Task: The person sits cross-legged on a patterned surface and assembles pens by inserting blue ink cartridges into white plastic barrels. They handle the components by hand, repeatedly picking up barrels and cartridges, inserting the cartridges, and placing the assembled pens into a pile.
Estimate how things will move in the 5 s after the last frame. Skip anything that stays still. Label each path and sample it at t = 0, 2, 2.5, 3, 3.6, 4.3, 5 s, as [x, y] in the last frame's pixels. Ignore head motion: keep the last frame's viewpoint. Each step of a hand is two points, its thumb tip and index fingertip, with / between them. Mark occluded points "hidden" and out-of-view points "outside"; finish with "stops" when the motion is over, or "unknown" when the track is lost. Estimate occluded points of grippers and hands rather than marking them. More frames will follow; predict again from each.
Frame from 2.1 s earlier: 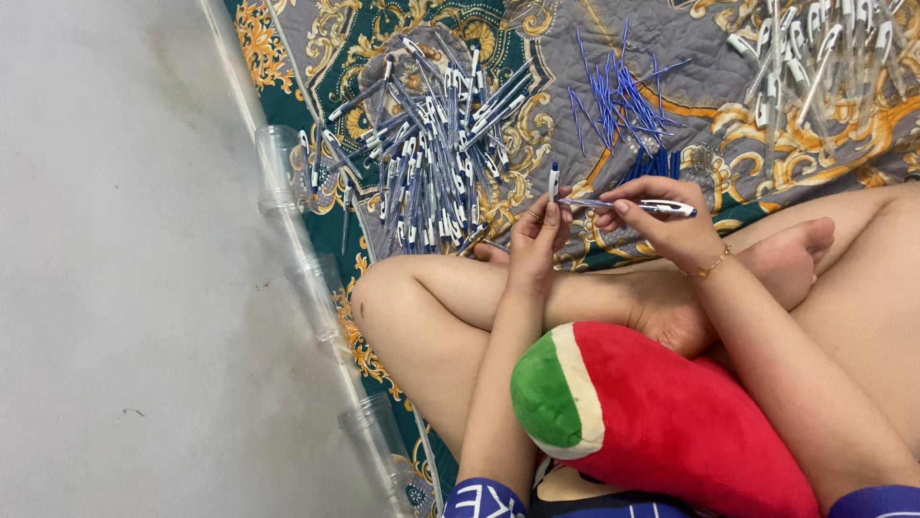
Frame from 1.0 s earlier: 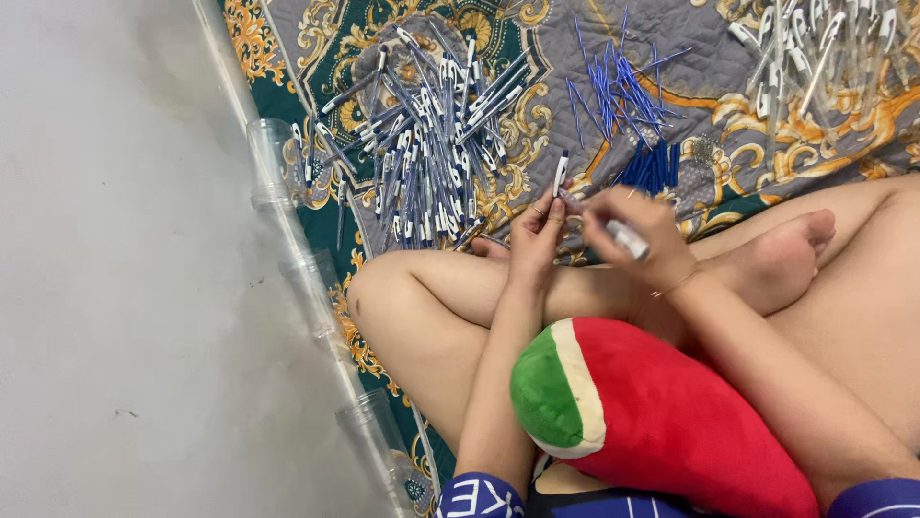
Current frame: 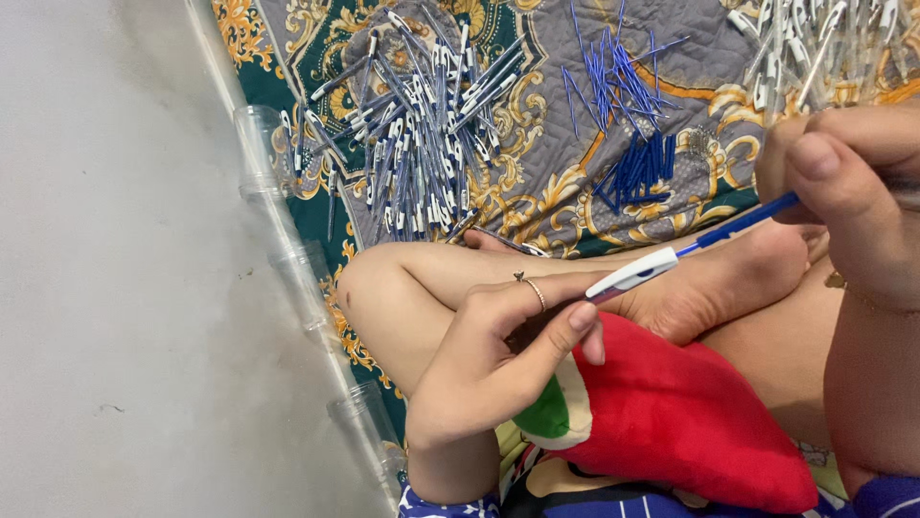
blue pen with white clip: hidden hidden hidden hidden [899, 268] [825, 207] hidden
clear pen with white clip: [586, 295] [650, 314] [633, 339] [638, 338] [638, 315] [642, 274] hidden
dark blue pen plunger tube: [747, 220] hidden [779, 260] [784, 268] [765, 251] [746, 205] hidden
left hand: [593, 309]/[624, 279] [578, 354]/[642, 293] [565, 373]/[626, 317] [568, 372]/[635, 316] [570, 346]/[633, 295] [577, 307]/[639, 251] [416, 172]/[392, 170]

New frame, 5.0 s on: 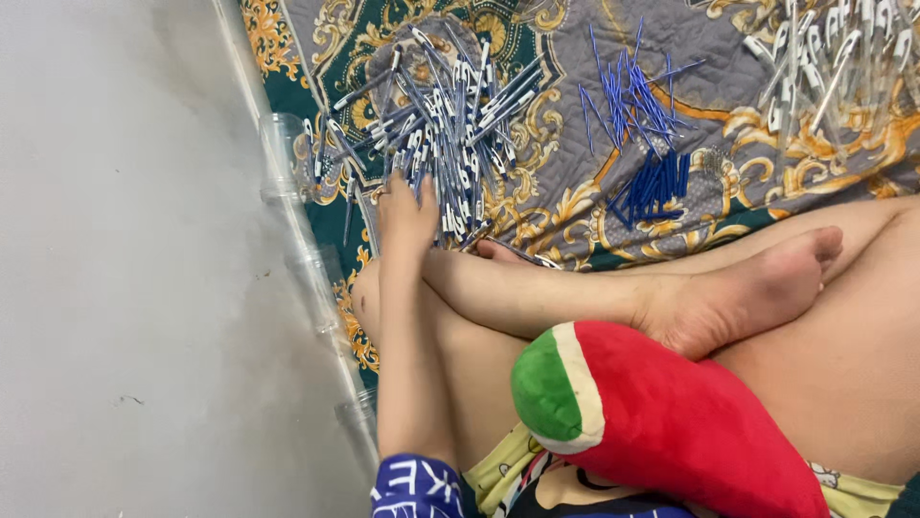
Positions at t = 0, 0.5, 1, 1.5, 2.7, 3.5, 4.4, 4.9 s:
blue pen with white clip: hidden hidden hidden [653, 200] [644, 213] [679, 202] [675, 191] [658, 206]
clear pen barrel with white clip: hidden hidden hidden [569, 221] [571, 202] [588, 215] [589, 222] [584, 215]
dark blue pen plunger tube: hidden hidden hidden [518, 217] [576, 160] [610, 168] [611, 171] [605, 167]
left hand: [433, 179]/[409, 176] [432, 209]/[415, 205] [511, 190]/[513, 184] [581, 229]/[574, 211] [573, 204]/[584, 178] [589, 217]/[593, 200] [581, 210]/[598, 206] [586, 212]/[601, 202]

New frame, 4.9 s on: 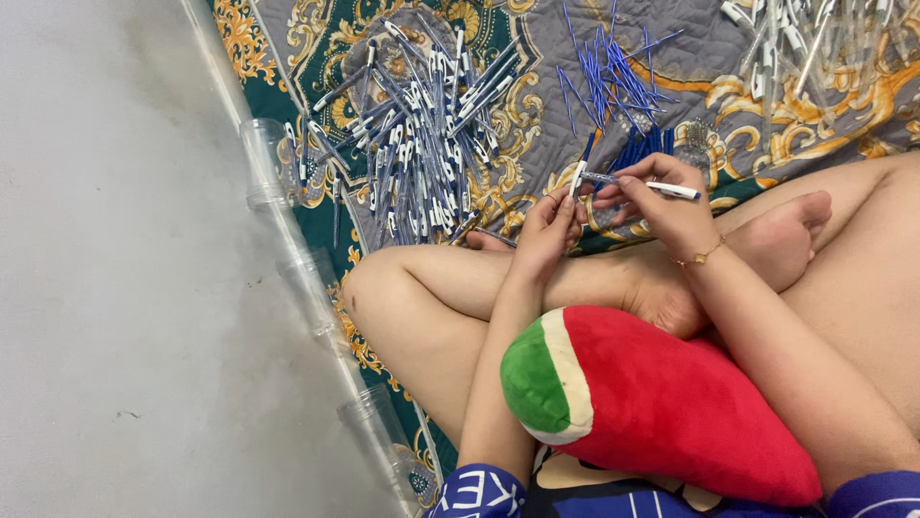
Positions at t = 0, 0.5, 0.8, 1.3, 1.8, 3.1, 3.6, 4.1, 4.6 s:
blue pen with white clip: [643, 184] [620, 218] [676, 164] [678, 145] [647, 137] [682, 153] [633, 83] [610, 179] [668, 138]
clear pen barrel with white clip: [571, 199] [579, 193] [590, 199] [591, 200] [577, 194] [585, 215] [576, 204] [582, 211] [583, 208]
dark blue pen plunger tube: [588, 148] [602, 150] [620, 158] [623, 162] hidden hidden hidden hidden hidden
thin blue ink cartridge: hidden hidden hidden hidden hidden [636, 178] [611, 88] hidden hidden
left hand: [572, 195]/[588, 184] [577, 199]/[589, 196] [587, 203]/[599, 194] [590, 206]/[600, 196] [579, 200]/[591, 193] [585, 212]/[593, 202] [578, 206]/[588, 197] [590, 216]/[596, 213] [584, 206]/[589, 207]
right hand: [619, 181]/[616, 177] [607, 201]/[615, 206] [641, 160]/[629, 171] [618, 146]/[620, 153] [617, 159]/[629, 167] [671, 132]/[646, 154] [606, 97]/[612, 122] [593, 181]/[596, 204] [638, 154]/[631, 165]

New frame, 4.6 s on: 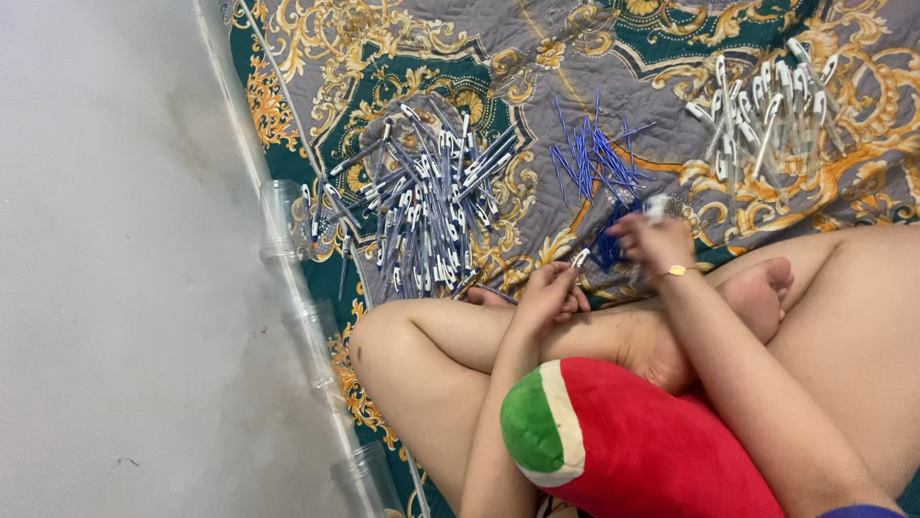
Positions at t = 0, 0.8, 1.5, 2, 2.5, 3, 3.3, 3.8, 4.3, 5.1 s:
blue pen with white clip: [647, 209] [560, 274] [753, 168] [661, 215] [653, 226] [646, 225] [636, 216] [601, 244] [600, 253] [612, 265]
clear pen barrel with white clip: [574, 268] [530, 257] [767, 170] [790, 55] stops
clear pen with white clip: hidden hidden hidden hidden hidden [494, 229] [470, 257] [531, 268] [537, 267] [541, 265]
left hand: [575, 266]/[579, 267] [530, 245]/[547, 245] [435, 264]/[437, 263] [444, 281]/[433, 272] [423, 253]/[425, 245] [472, 238]/[460, 233] [441, 253]/[446, 242] [517, 249]/[531, 248] [522, 247]/[543, 248] [531, 252]/[554, 251]
right hand: [621, 221]/[615, 231] [547, 287]/[549, 284] [731, 159]/[744, 159] [703, 191]/[651, 209] [679, 198]/[626, 219] [635, 208]/[617, 209] [641, 202]/[626, 204] [595, 243]/[587, 241] [589, 253]/[581, 247] [594, 256]/[596, 264]

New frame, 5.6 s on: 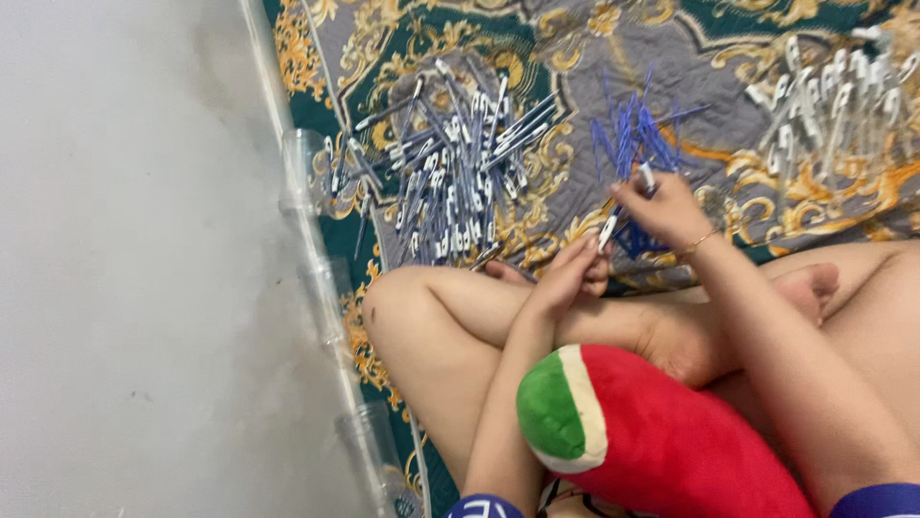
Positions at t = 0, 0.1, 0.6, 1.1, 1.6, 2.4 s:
blue pen with white clip: [645, 178] [642, 180] [658, 216] [643, 232] [607, 264] [676, 178]
clear pen with white clip: [598, 249] [597, 243] [577, 241] [578, 241] [582, 235] [597, 240]
dark blue pen plunger tube: [620, 207] [618, 201] [584, 197] [583, 197] [594, 197] [648, 202]
left hand: [596, 237]/[609, 245] [593, 231]/[610, 241] [574, 220]/[597, 225] [576, 224]/[597, 220] [586, 228]/[598, 226] [599, 234]/[621, 235]
right hand: [612, 188]/[626, 206] [625, 173]/[632, 202] [664, 193]/[635, 203] [619, 229]/[616, 221] [599, 253]/[599, 241] [654, 194]/[673, 200]

